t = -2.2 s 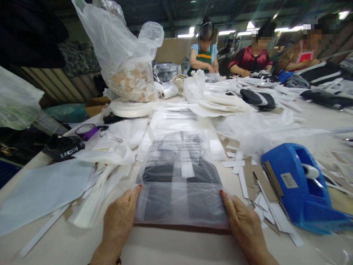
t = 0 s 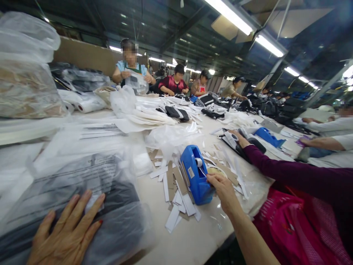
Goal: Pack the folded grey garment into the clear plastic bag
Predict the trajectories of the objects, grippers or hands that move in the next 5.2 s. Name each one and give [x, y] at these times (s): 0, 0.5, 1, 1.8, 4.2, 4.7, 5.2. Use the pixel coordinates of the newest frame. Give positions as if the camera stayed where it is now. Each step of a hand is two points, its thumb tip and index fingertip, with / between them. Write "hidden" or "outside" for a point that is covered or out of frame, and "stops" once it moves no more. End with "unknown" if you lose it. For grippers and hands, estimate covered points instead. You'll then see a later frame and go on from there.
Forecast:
grey garment in clear plastic bag: hidden [71, 215] [83, 225] [83, 227] [84, 195] [77, 209] [69, 225]
strip of clear tape: [204, 174] [212, 209] [149, 251] [118, 208] hidden hidden hidden
strip of clear tape: hidden hidden hidden hidden [220, 187] [214, 213] outside
right hand: [206, 173]/[205, 182] [216, 199]/[212, 204] [149, 254]/[152, 260] [116, 208]/[131, 193] [224, 190]/[221, 195] [213, 208]/[212, 210] outside

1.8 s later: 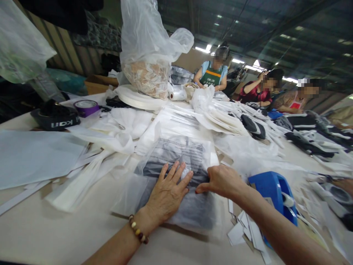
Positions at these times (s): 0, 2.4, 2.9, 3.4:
grey garment in clear plastic bag: [174, 184] [183, 164] [179, 171] [174, 178]
strip of clear tape: hidden [342, 264] outside [183, 231]
right hand: [198, 188]/[210, 183] outside outside [176, 217]/[179, 226]

